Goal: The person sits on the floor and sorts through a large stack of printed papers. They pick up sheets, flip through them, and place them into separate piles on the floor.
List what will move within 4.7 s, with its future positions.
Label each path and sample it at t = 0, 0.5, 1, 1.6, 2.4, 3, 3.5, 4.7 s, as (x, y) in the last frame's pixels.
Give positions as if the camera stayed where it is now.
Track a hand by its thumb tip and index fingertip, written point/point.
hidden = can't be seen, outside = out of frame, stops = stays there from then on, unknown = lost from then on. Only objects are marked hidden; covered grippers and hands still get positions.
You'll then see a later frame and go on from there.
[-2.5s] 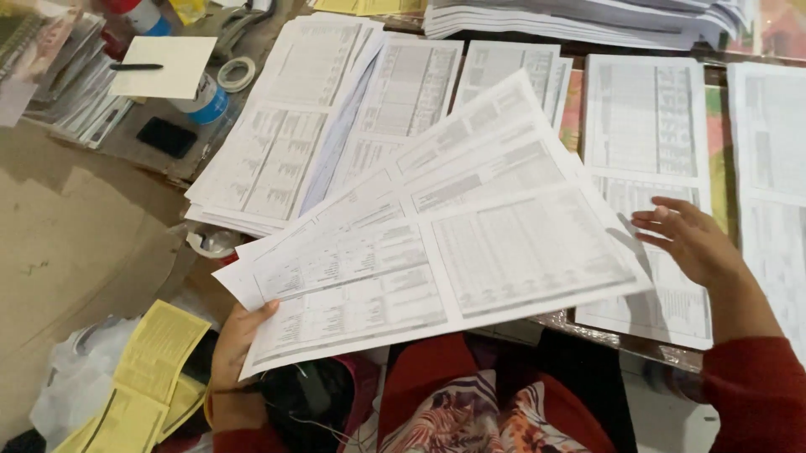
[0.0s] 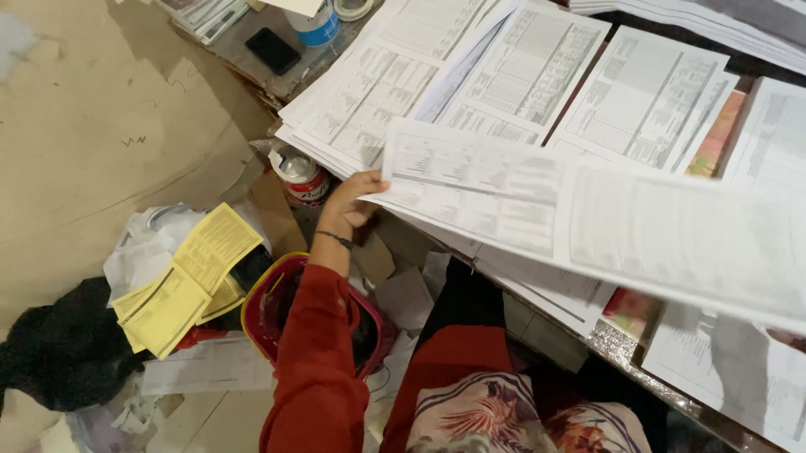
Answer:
set of printed white sheets: (563, 214) (392, 47) (411, 48) stops
set of printed white sheets: hidden hidden hidden outside outside outside outside (647, 175)
left hand: (391, 181)/(396, 172) (318, 142)/(322, 140) (314, 144)/(309, 139) outside (771, 406)/(791, 377) (686, 347)/(697, 333) (522, 274)/(528, 261) (502, 229)/(502, 188)

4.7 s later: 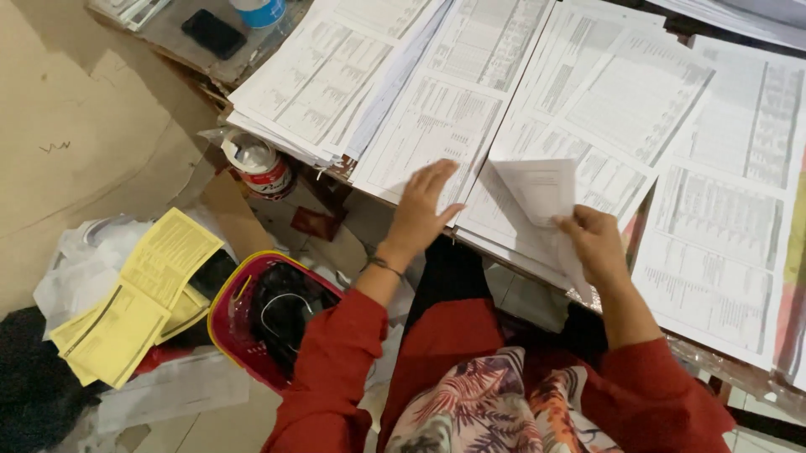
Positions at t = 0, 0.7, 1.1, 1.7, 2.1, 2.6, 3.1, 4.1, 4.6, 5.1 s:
set of printed white sheets: (598, 145) (669, 146) (682, 33) (561, 161) (544, 176) (488, 230) (599, 198) (556, 232) (567, 228) (509, 104)
left hand: (467, 210)/(463, 168) (440, 176)/(457, 165) (482, 279)/(495, 279) (424, 273)/(424, 267) (445, 277)/(434, 252) (306, 257)/(302, 249) (362, 153)/(328, 170) (411, 160)/(403, 153) (417, 179)/(416, 167) (348, 158)/(349, 145)
right hand: (559, 224)/(556, 219) (731, 182)/(753, 189) (755, 121)/(735, 97) (483, 256)/(465, 246) (484, 290)/(473, 235) (770, 247)/(756, 234) outside (733, 289)/(728, 285) unknown

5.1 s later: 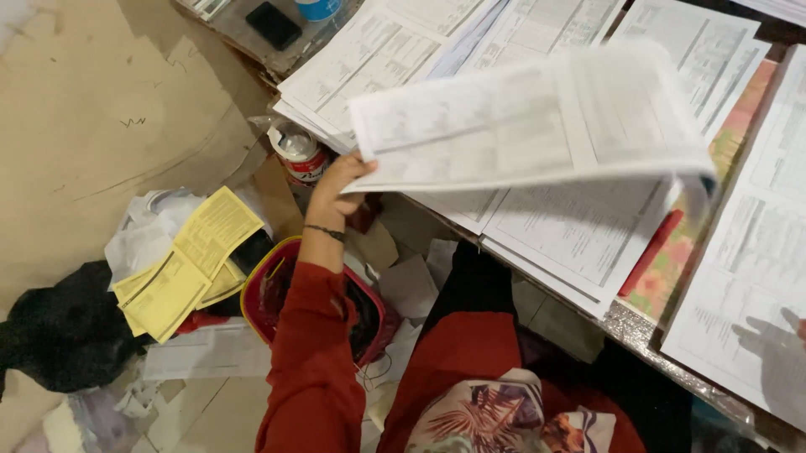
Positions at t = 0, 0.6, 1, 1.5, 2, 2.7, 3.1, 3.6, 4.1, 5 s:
set of printed white sheets: (554, 120) (390, 42) (397, 32) (402, 26) stops
set of printed white sheets: hidden hidden hidden outside outside outside outside outside outside (687, 155)
left hand: (380, 162)/(382, 149) (327, 144)/(323, 142) (330, 136)/(332, 117) (404, 182)/(401, 157) outside outside outside (684, 381)/(711, 354) (733, 353)/(734, 353) (512, 264)/(524, 251)
right hand: (799, 318)/(793, 297) (788, 366)/(784, 345) (800, 366)/(787, 349) (767, 370)/(771, 354) outside outside outside outside (761, 377)/(748, 366) (594, 246)/(587, 236)

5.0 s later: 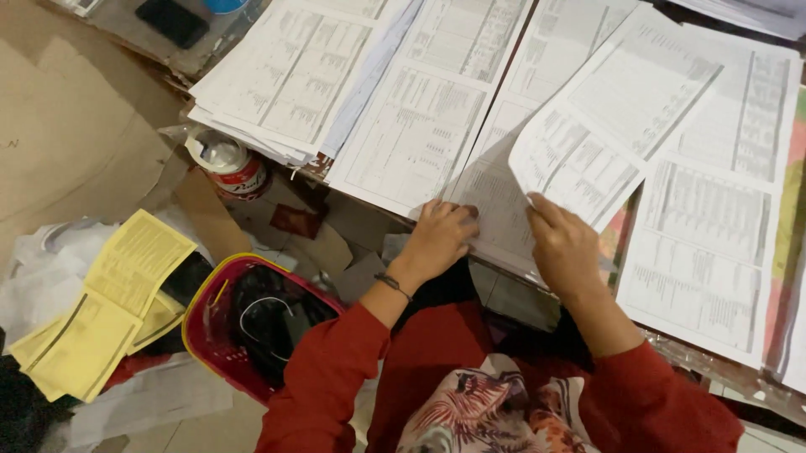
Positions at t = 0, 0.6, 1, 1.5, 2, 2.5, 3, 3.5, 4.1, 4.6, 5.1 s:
set of printed white sheets: (611, 126) (583, 135) (586, 134) (612, 136) (736, 28) (575, 158) (563, 170) (504, 211) (664, 194) (638, 193) (589, 235)
left hand: (465, 248)/(474, 233) (465, 210)/(467, 197) (414, 223)/(411, 207) (392, 158)/(401, 140) (473, 268)/(500, 252) (406, 255)/(416, 247) (439, 260)/(415, 241) (307, 240)/(320, 224) (370, 148)/(344, 154) (410, 134)/(407, 117) (416, 172)/(400, 165)
right hand: (538, 220)/(530, 211) (508, 237)/(506, 230) (582, 209)/(583, 219) (648, 200)/(672, 193) (789, 93)/(785, 80) (485, 256)/(458, 236) (482, 263)/(481, 215) (802, 222)/(763, 213) outside outside (747, 296)/(741, 297)

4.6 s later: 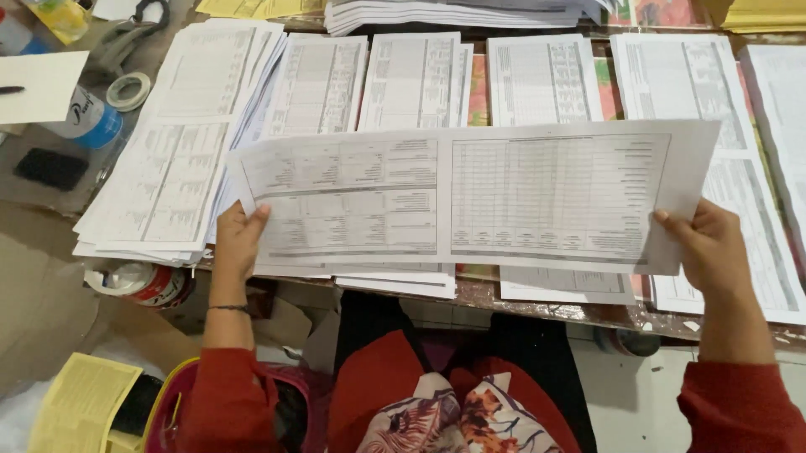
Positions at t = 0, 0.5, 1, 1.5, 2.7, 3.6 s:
set of printed white sheets: (447, 199) (446, 243) (449, 250) (339, 159) hidden hidden
printed white sheet: (783, 157) (783, 157) (783, 157) (783, 157) (783, 157) outside
left hand: (269, 207)/(269, 192) (302, 233)/(291, 231) (292, 250)/(299, 233) (201, 267)/(200, 254) (301, 219)/(301, 197) (669, 304)/(674, 301)
right hand: (655, 213)/(650, 199) (611, 243)/(613, 245) (614, 241)/(626, 253) unknown

